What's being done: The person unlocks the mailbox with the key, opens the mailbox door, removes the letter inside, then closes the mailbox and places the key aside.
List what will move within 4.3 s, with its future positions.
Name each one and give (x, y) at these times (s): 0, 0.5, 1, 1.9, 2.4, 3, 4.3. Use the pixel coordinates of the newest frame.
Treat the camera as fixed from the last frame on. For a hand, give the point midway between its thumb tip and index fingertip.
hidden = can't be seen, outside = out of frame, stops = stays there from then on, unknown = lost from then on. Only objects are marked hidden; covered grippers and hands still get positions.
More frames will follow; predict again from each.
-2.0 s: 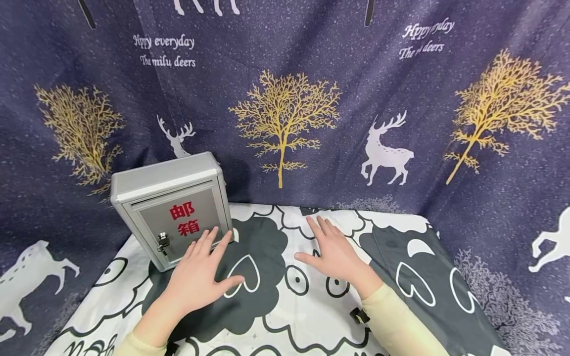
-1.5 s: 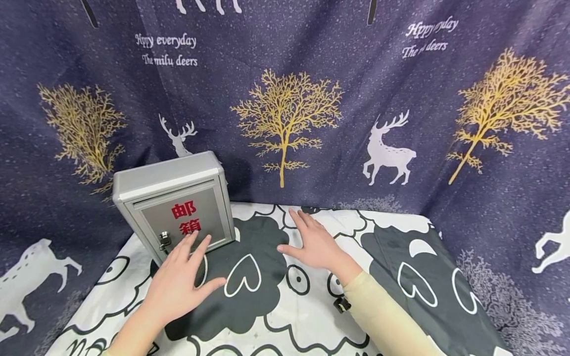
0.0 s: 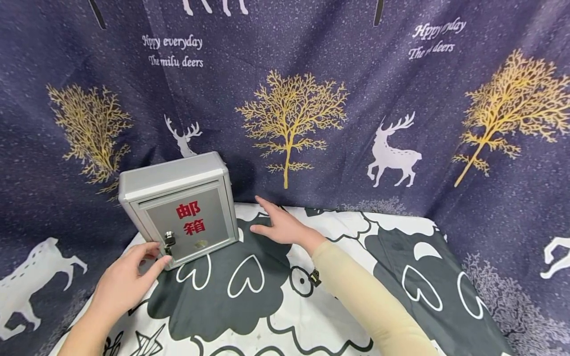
silver metal mailbox: (180, 210) (180, 210) (180, 210) (180, 209) (179, 209) (179, 209) (220, 205)
left hand: (162, 254) (143, 234) (140, 230) (144, 230) (144, 232) (144, 234) (183, 222)
right hand: (252, 212) (245, 201) (242, 199) (230, 200) (230, 200) (228, 201) (264, 204)

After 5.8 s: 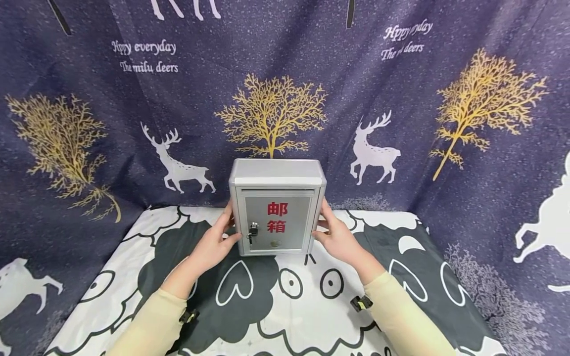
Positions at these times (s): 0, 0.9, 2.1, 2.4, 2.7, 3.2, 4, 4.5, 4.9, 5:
silver metal mailbox: (277, 207) (294, 206) stops
black-headed keys: (252, 232) (252, 232) (252, 232) (252, 232) (252, 232) (252, 232) (252, 232) (252, 232) (264, 228) (264, 228)
left hand: (235, 217) (251, 215) unknown
right hand: (315, 214) (329, 215) (328, 214) (328, 214) (327, 212) (327, 214) (281, 230) (271, 233) stops

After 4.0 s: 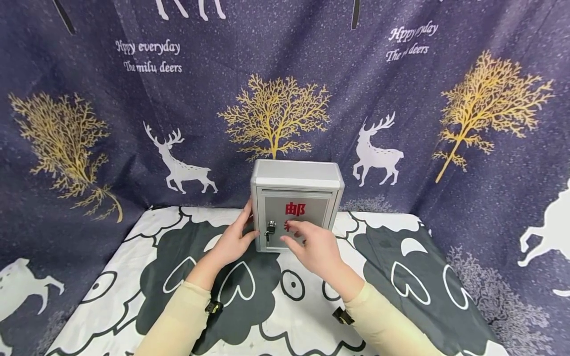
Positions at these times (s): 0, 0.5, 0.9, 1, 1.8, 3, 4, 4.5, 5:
right hand: (284, 232) (274, 235) (270, 234) stops

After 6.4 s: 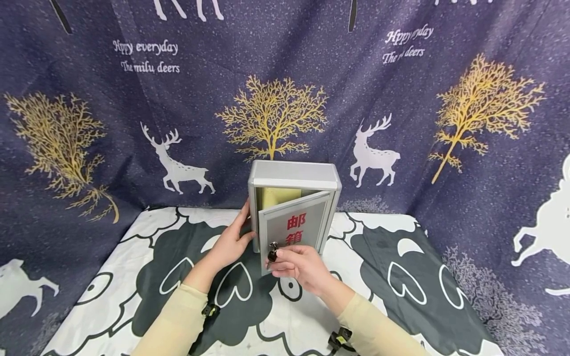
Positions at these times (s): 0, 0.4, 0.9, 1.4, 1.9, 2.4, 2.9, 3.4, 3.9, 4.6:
black-headed keys: (272, 256) (277, 262) (286, 270) (294, 277) (305, 281) (314, 285) (322, 286) (329, 287) (333, 287) (335, 287)
right hand: (273, 255) (278, 261) (286, 269) (295, 276) (304, 280) (313, 282) (322, 284) (327, 283) (332, 284) (333, 283)

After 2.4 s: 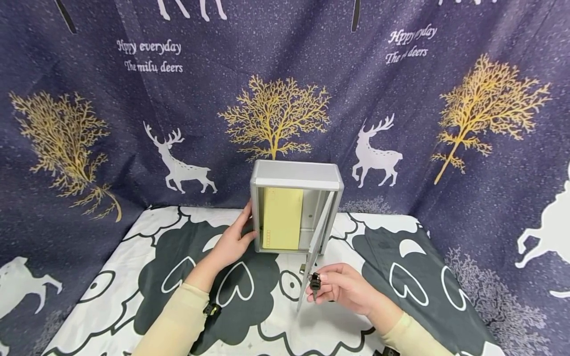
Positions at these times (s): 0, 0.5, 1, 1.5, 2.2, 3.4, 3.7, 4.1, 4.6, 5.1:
black-headed keys: (315, 285) (324, 287) (330, 287) (335, 287) stops
right hand: (315, 282) (324, 284) (329, 284) (333, 284) stops

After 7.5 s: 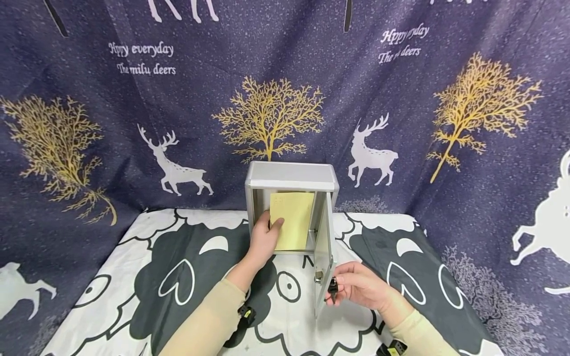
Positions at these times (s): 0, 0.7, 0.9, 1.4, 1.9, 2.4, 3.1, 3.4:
yellow envelope: (290, 222) (284, 227) (282, 229) (279, 234) (270, 239) (256, 241) (237, 231) (230, 228)
left hand: (280, 217) (274, 225) (273, 227) (268, 232) (260, 236) (246, 238) (227, 227) (220, 225)

